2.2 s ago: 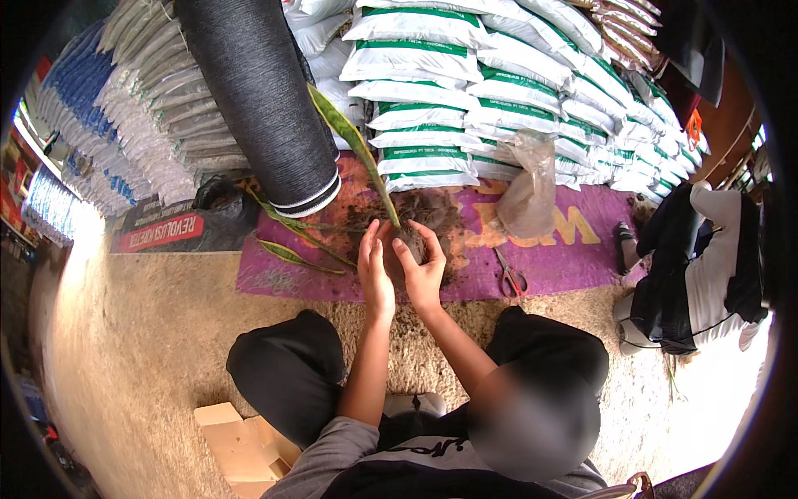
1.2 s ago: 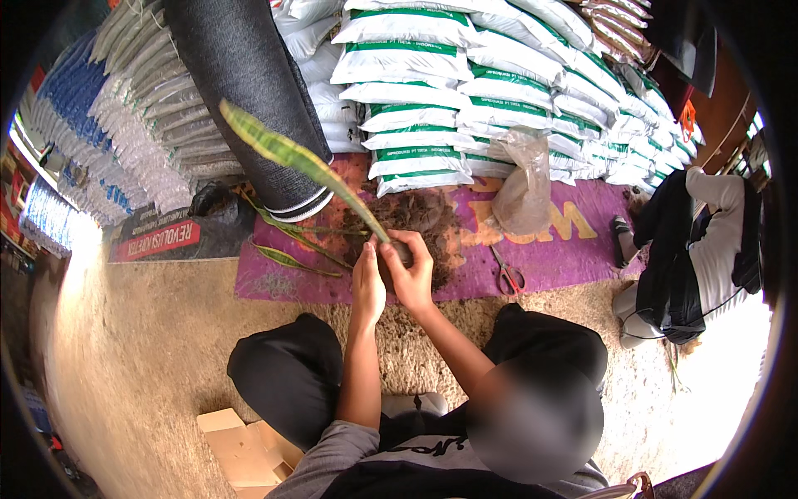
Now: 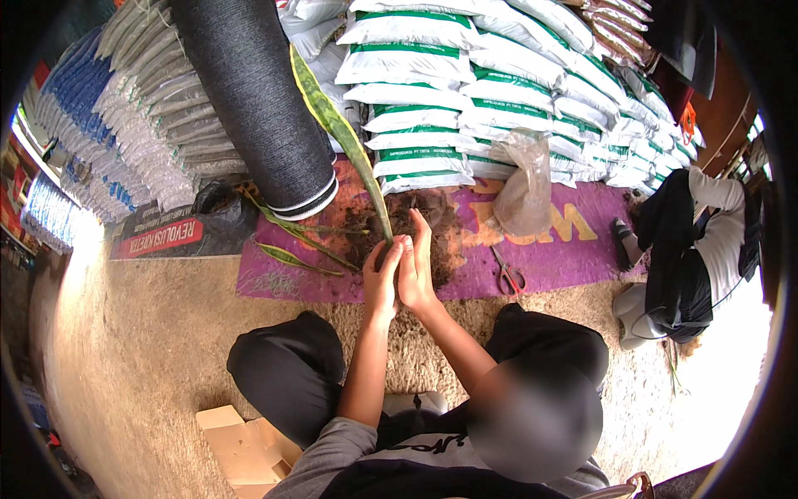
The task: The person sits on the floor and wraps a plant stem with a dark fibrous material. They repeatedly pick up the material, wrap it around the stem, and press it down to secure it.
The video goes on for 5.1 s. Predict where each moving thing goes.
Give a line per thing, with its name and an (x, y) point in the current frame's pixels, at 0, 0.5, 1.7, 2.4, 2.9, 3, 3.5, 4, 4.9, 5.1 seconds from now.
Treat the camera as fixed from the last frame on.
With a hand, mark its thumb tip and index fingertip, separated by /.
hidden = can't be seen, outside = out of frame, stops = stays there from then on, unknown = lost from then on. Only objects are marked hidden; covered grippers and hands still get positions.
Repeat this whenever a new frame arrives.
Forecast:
snake plant leaf with soil ball: (389, 251) (373, 255) (363, 251) (360, 256) (362, 258) (361, 257) (365, 257) (373, 251) (378, 249) (383, 247)
left hand: (392, 244)/(398, 237) (368, 239)/(375, 231) (346, 243)/(368, 236) (340, 241)/(355, 237) (339, 240)/(353, 238) (338, 240)/(351, 239) (345, 238)/(364, 239) (355, 239)/(378, 228) (361, 247)/(384, 237) (357, 244)/(384, 232)
right hand: (407, 238)/(412, 213) (401, 241)/(398, 221) (366, 267)/(367, 236) (366, 280)/(369, 238) (371, 289)/(369, 252) (373, 286)/(375, 244) (372, 280)/(379, 236) (371, 271)/(375, 242) (386, 264)/(380, 240) (387, 262)/(391, 233)

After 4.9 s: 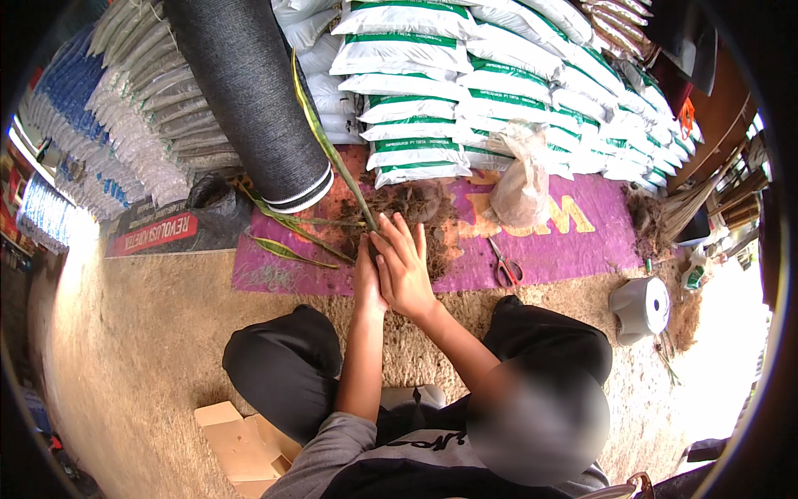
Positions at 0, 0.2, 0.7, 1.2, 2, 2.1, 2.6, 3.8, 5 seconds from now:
snake plant leaf with soil ball: (377, 242) (382, 239) (372, 246) (371, 248) (392, 245) (391, 246) (395, 247) (388, 247) (365, 241)
left hand: (359, 240)/(383, 229) (355, 237)/(383, 224) (349, 237)/(382, 223) (351, 236)/(373, 237) (370, 237)/(393, 222) (374, 237)/(396, 220) (377, 236)/(399, 218) (374, 235)/(391, 229) (342, 229)/(358, 217)
right hand: (385, 257)/(379, 232) (386, 255)/(390, 225) (373, 265)/(382, 230) (367, 270)/(368, 239) (391, 252)/(394, 230) (394, 255)/(395, 232) (396, 257)/(399, 232) (386, 262)/(403, 222) (367, 264)/(374, 236)

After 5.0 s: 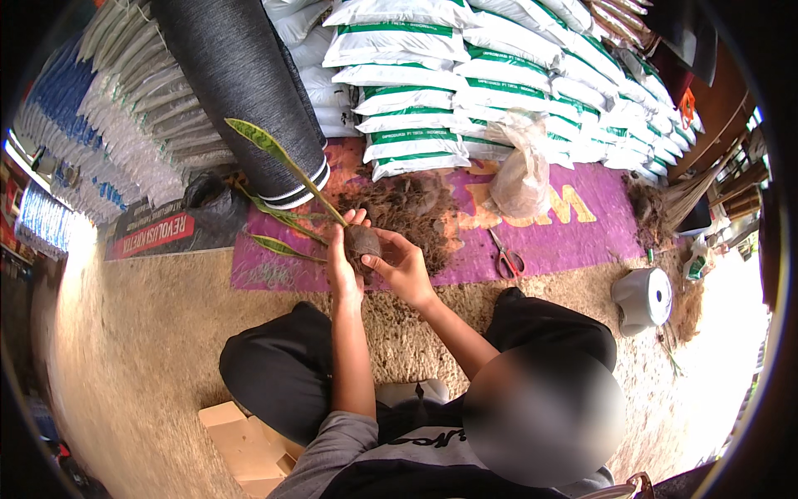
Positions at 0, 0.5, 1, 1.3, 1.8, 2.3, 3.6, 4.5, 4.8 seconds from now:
snake plant leaf with soil ball: (359, 238) (361, 255) (365, 259) (364, 260) (375, 259) (373, 258) (366, 249) (383, 240) (385, 241)
left hand: (335, 227)/(350, 213) (349, 231)/(352, 220) (357, 235)/(363, 228) (354, 232)/(362, 226) (369, 235)/(375, 231) (364, 233)/(370, 227) (347, 235)/(360, 225) (356, 233)/(375, 220) (360, 236)/(382, 221)
right hand: (362, 262)/(368, 233) (367, 276)/(385, 217) (376, 286)/(385, 210) (384, 290)/(388, 208) (390, 283)/(385, 209) (377, 291)/(379, 214) (377, 268)/(378, 231) (384, 251)/(389, 222) (384, 250)/(390, 221)

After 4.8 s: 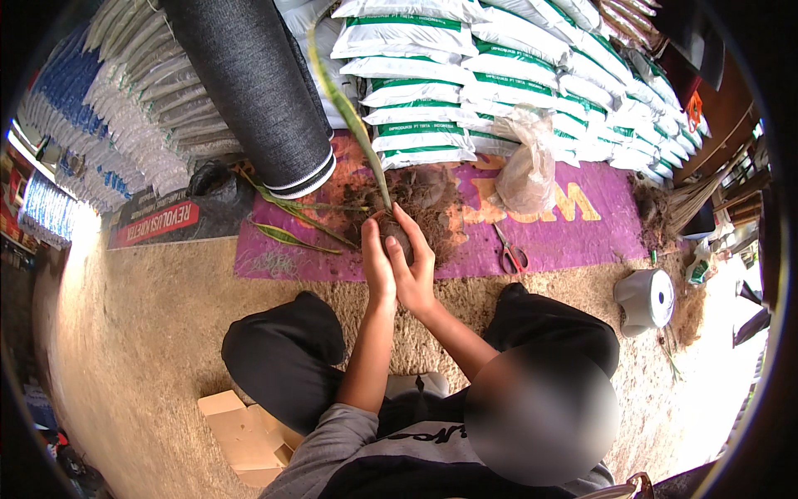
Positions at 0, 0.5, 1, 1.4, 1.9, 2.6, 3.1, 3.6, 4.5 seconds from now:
snake plant leaf with soil ball: (391, 230) (380, 236) (385, 240) (382, 240) (377, 236) (381, 229) (384, 224) (397, 228) (378, 240)
left hand: (367, 224)/(389, 211) (357, 227)/(378, 216) (361, 225)/(378, 216) (358, 224)/(376, 217) (360, 221)/(375, 208) (358, 223)/(383, 205) (362, 222)/(381, 208) (376, 223)/(401, 203) (370, 232)/(373, 213)
right hand: (390, 239)/(397, 210) (392, 235)/(395, 231) (393, 227)/(401, 250) (395, 226)/(403, 239) (381, 242)/(386, 219) (382, 244)/(393, 215) (389, 241)/(401, 215) (395, 240)/(407, 214) (378, 247)/(379, 230)

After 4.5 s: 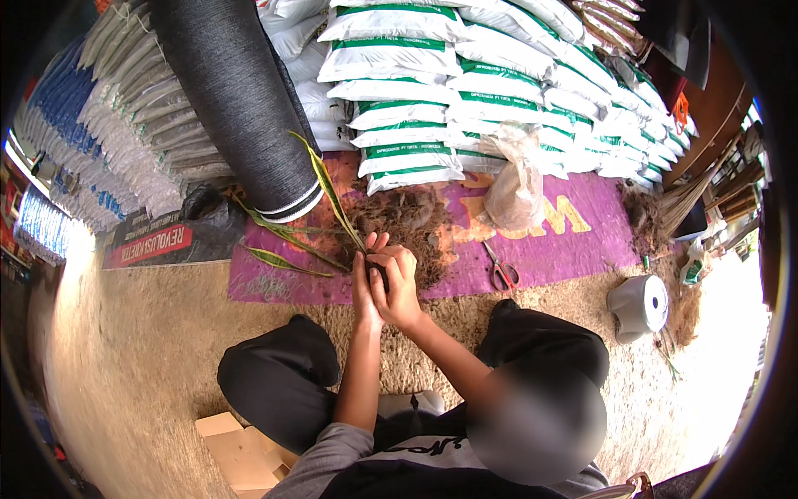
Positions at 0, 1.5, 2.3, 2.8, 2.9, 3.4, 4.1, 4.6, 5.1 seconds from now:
snake plant leaf with soil ball: (374, 264) (363, 274) (380, 253) (382, 261) (380, 264) (379, 269) (399, 265) (396, 264) (409, 269)
left hand: (366, 257)/(369, 238) (357, 259)/(364, 254) (347, 239)/(378, 228) (356, 243)/(389, 230) (363, 246)/(389, 233) (362, 253)/(378, 239) (378, 251)/(401, 241) (384, 257)/(384, 235) (368, 264)/(389, 236)
right hand: (374, 272)/(374, 256) (400, 209)/(406, 200) (416, 199)/(409, 185) (384, 272)/(379, 240) (382, 286)/(379, 247) (383, 289)/(387, 255) (399, 288)/(411, 249) (400, 285)/(411, 251) (399, 275)/(417, 252)

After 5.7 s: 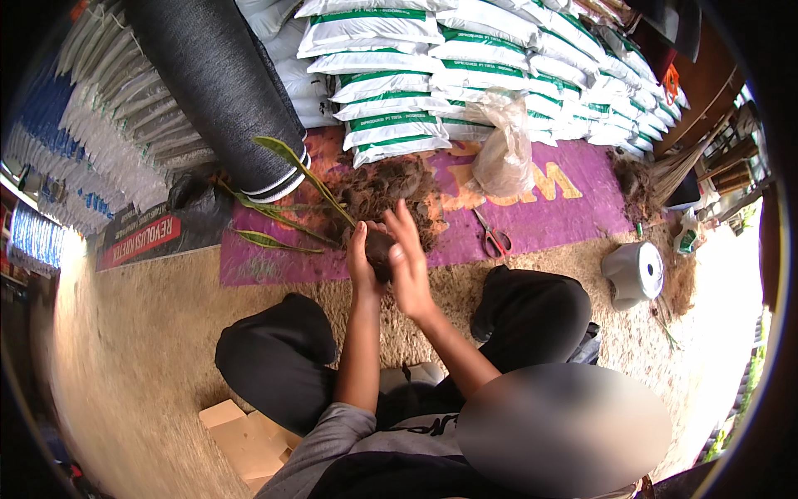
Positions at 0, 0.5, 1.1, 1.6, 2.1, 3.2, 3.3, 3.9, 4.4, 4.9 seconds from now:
snake plant leaf with soil ball: (377, 247) (378, 249) (381, 255) (378, 249) (384, 237) (393, 229) (390, 232) (401, 226) (384, 237) (390, 232)
left hand: (358, 226)/(373, 226) (364, 223)/(376, 223) (375, 231)/(386, 230) (367, 225)/(381, 226) (347, 229)/(385, 216) (360, 226)/(382, 210) (363, 228)/(389, 219) (355, 228)/(380, 211) (362, 228)/(391, 221) (367, 228)/(394, 213)
right hand: (394, 247)/(393, 212) (416, 208)/(411, 175) (441, 227)/(441, 177) (407, 238)/(420, 196) (383, 241)/(388, 218) (391, 234)/(404, 208) (385, 240)/(396, 211) (384, 238)/(405, 207) (377, 248)/(386, 220) (387, 240)/(395, 218)

